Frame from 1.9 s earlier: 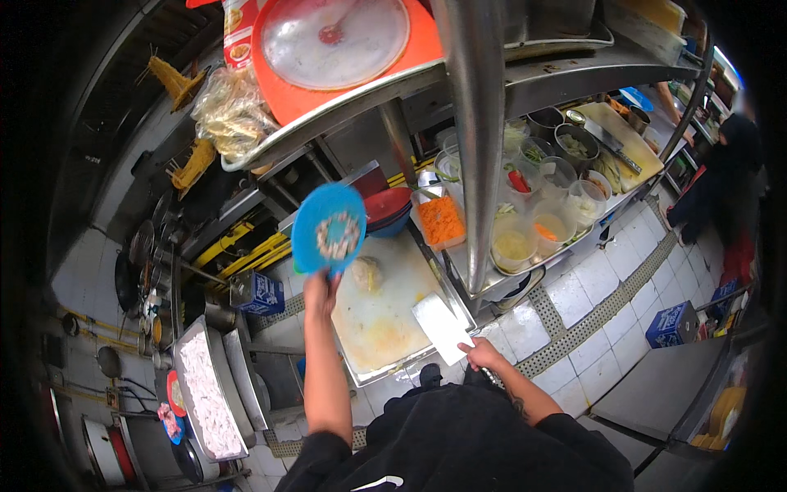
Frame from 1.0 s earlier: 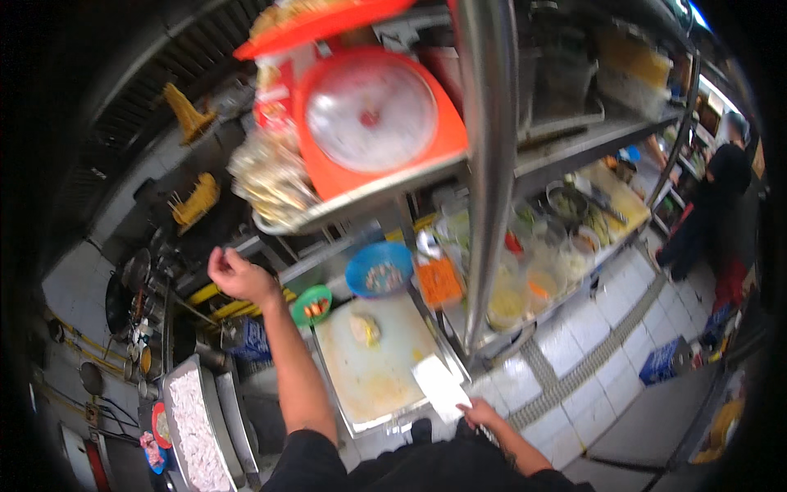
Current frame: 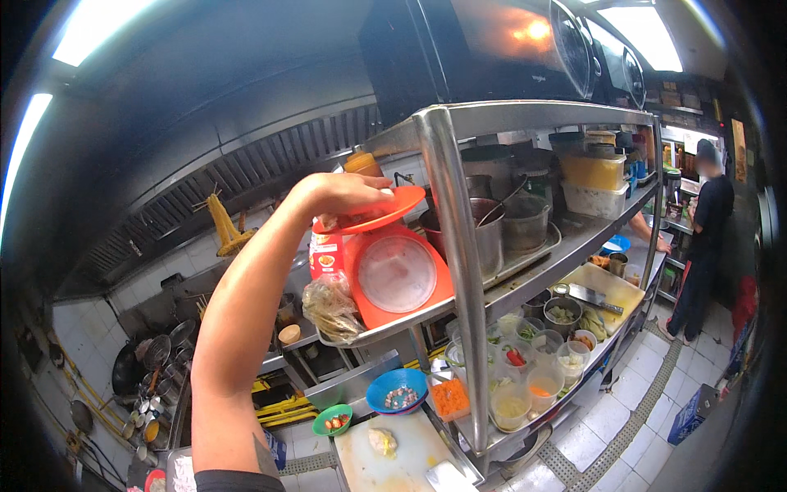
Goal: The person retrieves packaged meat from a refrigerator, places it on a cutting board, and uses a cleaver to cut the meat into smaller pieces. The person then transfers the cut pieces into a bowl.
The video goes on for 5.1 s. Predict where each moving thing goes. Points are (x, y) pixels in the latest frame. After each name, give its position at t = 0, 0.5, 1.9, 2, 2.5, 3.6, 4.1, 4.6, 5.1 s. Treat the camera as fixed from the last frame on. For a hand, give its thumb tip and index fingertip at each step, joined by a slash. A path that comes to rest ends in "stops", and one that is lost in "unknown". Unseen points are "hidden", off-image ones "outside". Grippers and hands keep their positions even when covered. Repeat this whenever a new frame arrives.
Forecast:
steel cleaver: (448, 478) hidden outside outside outside (462, 480) (419, 449) (422, 461) (420, 452)
pale food lump in plastic wrap: (382, 442) (382, 442) (382, 442) (382, 442) (385, 427) (378, 425) stops
browned roast pork pieces: (363, 209) (367, 207) (377, 468) stops
left hand: (393, 203)/(386, 199) (393, 203)/(379, 182) (372, 455)/(358, 439) (369, 451)/(355, 435) (388, 436)/(381, 415) (419, 482)/(414, 481) (425, 478)/(429, 473) stops
right hand: outside (468, 490)/outside outside outside outside outside (439, 467)/(443, 464) (445, 484)/(449, 481) (444, 472)/(447, 469)

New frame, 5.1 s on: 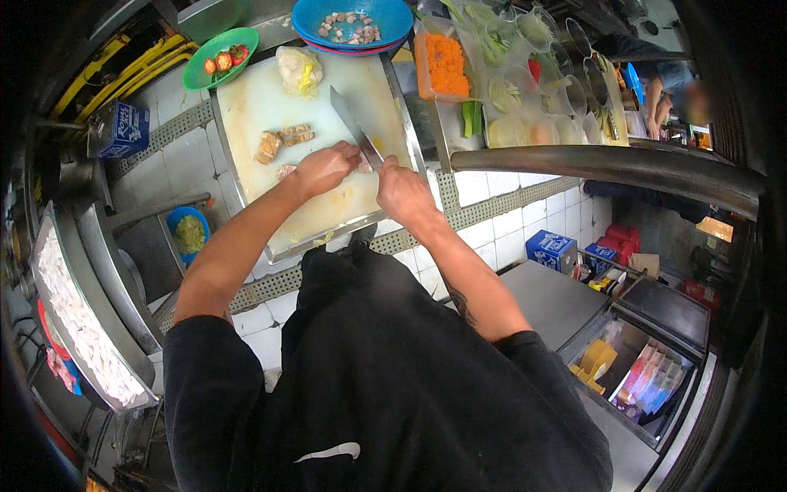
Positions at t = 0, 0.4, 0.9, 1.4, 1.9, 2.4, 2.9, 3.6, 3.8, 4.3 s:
steel cleaver: (358, 130) (356, 145) (385, 115) (365, 127) (368, 124) (359, 126) (363, 129) (390, 166) (388, 136) (404, 202)
left hand: (343, 167)/(355, 158) (341, 173)/(355, 164) (352, 158)/(364, 143) (363, 179)/(360, 160) (362, 176)/(362, 159) (358, 176)/(358, 161) (356, 177)/(357, 151) (385, 132)/(383, 118) (383, 6)/(374, 7) (290, 182)/(291, 158)
right hand: (390, 178)/(392, 172) (387, 200)/(390, 193) (405, 166)/(414, 169) (391, 173)/(402, 174) (393, 168)/(403, 168) (387, 172)/(395, 171) (387, 171)/(396, 172) (381, 197)/(376, 206) (399, 185)/(392, 194) (414, 238)/(412, 248)

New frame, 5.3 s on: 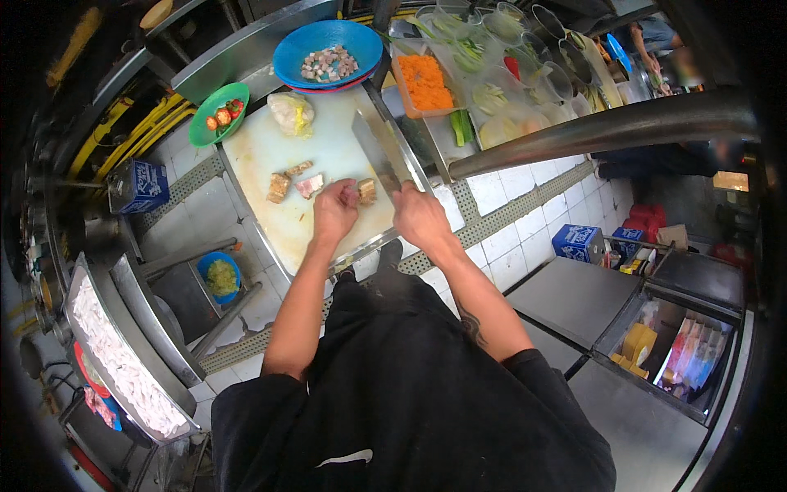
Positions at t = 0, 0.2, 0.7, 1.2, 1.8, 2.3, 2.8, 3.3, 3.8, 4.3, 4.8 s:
steel cleaver: (381, 153) (370, 156) (372, 166) (366, 165) (388, 149) (372, 149) (371, 148) (363, 162) (362, 169) (359, 169) (370, 154)
left hand: (352, 196)/(352, 184) (352, 196)/(365, 186) (355, 195)/(366, 188) (352, 196)/(362, 191) (355, 191)/(368, 172) (370, 205)/(362, 186) (361, 199)/(368, 189) (363, 198)/(369, 192) (362, 199)/(364, 195) (352, 203)/(353, 195) (351, 210)/(350, 195)
right hand: (400, 199)/(408, 197) (396, 202)/(400, 193) (388, 220)/(394, 217) (386, 219)/(393, 214) (404, 193)/(415, 195) (390, 196)/(399, 193) (394, 185)/(403, 185) (388, 203)/(397, 202) (383, 212)/(393, 211) (388, 215)/(395, 206) (396, 196)/(407, 199)

